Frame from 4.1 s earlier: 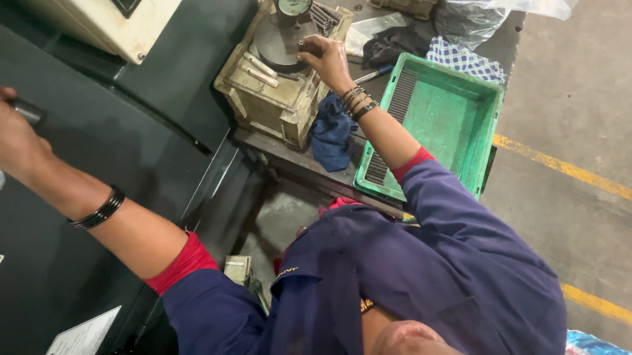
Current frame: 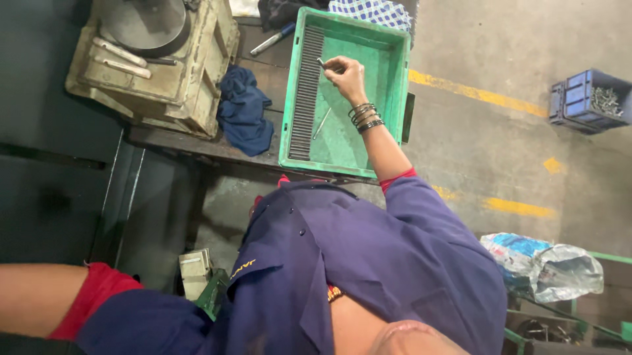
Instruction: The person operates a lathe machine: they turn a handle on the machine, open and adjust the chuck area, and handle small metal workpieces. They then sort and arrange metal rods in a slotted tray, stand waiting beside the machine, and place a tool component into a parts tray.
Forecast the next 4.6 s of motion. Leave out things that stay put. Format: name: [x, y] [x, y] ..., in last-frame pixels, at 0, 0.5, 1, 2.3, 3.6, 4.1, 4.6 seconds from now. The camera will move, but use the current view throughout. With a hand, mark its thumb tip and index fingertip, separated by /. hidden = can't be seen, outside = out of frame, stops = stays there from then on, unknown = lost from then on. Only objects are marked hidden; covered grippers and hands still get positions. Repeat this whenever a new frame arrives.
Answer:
small metal pin: [321, 62] [341, 28] hidden [285, 137] hidden hidden hidden
small dark metal rod: hidden hidden hidden hidden [304, 166] [201, 195] [112, 199]
lathe sliding door with window and labels: [47, 212] [47, 212] [47, 212] [47, 212] [47, 212] outside outside
right hand: [323, 68]/[322, 62] [335, 30]/[337, 17] [349, 55]/[353, 59] [279, 141]/[274, 136] [302, 164]/[294, 168] [203, 194]/[189, 200] [113, 192]/[92, 203]

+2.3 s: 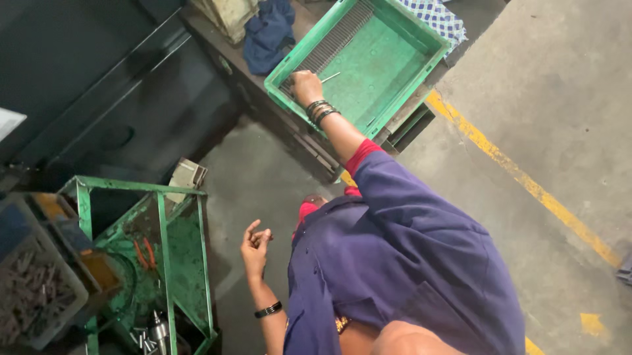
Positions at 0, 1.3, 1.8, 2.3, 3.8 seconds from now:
small dark metal rod: hidden [294, 116] [196, 80] [130, 34] outside
lathe sliding door with window and labels: [64, 74] [64, 74] outside outside outside
left hand: [268, 229]/[259, 218] [162, 63]/[128, 47] unknown
right hand: [286, 82]/[285, 76] [294, 115]/[285, 112] [198, 81]/[185, 77] [135, 32]/[115, 27] outside

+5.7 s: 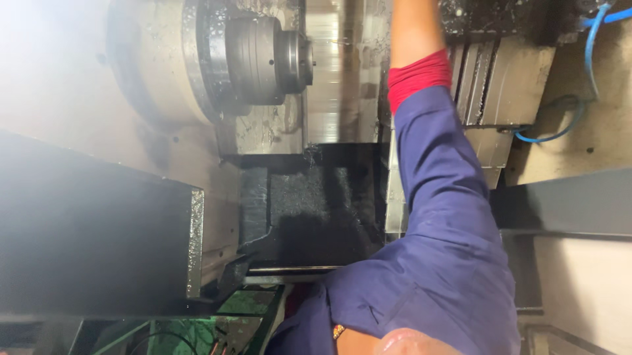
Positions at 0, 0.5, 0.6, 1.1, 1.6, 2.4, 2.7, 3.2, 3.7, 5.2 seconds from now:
lathe sliding door with window and labels: [94, 227] [105, 191] [113, 187] [176, 166] [273, 143] [306, 138] [293, 142] [310, 160] stops
left hand: [18, 305]/[27, 308] [18, 305]/[28, 306] [19, 302]/[30, 303] [128, 234]/[134, 235] [358, 259]/[337, 248] [400, 234]/[375, 211] [361, 194]/[354, 186] [357, 349]/[354, 330] outside outside

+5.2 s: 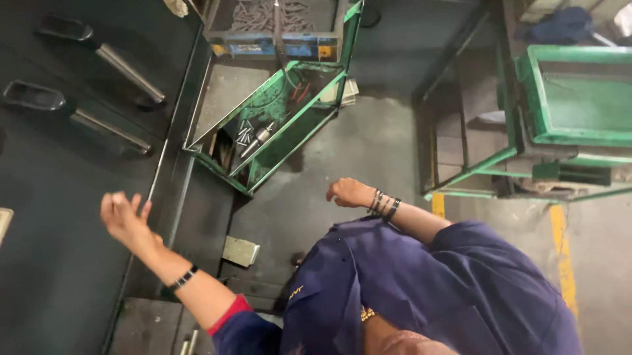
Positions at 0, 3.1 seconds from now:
left hand: [114, 192]/[106, 191] [99, 87]/[111, 95]
right hand: [336, 201]/[327, 201] [382, 229]/[381, 238]

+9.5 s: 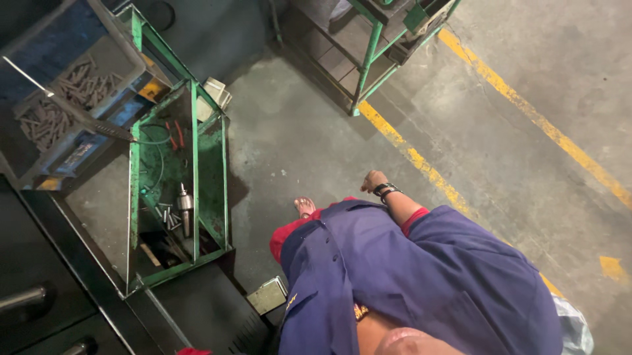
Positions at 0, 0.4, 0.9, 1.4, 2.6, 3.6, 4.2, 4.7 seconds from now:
dark lathe sliding door with bar handle: [64, 342] outside outside outside outside stops
right hand: [352, 191]/[359, 192] [341, 189]/[350, 192] [232, 237]/[233, 236] outside [107, 349]/outside outside [191, 313]/[188, 322] outside

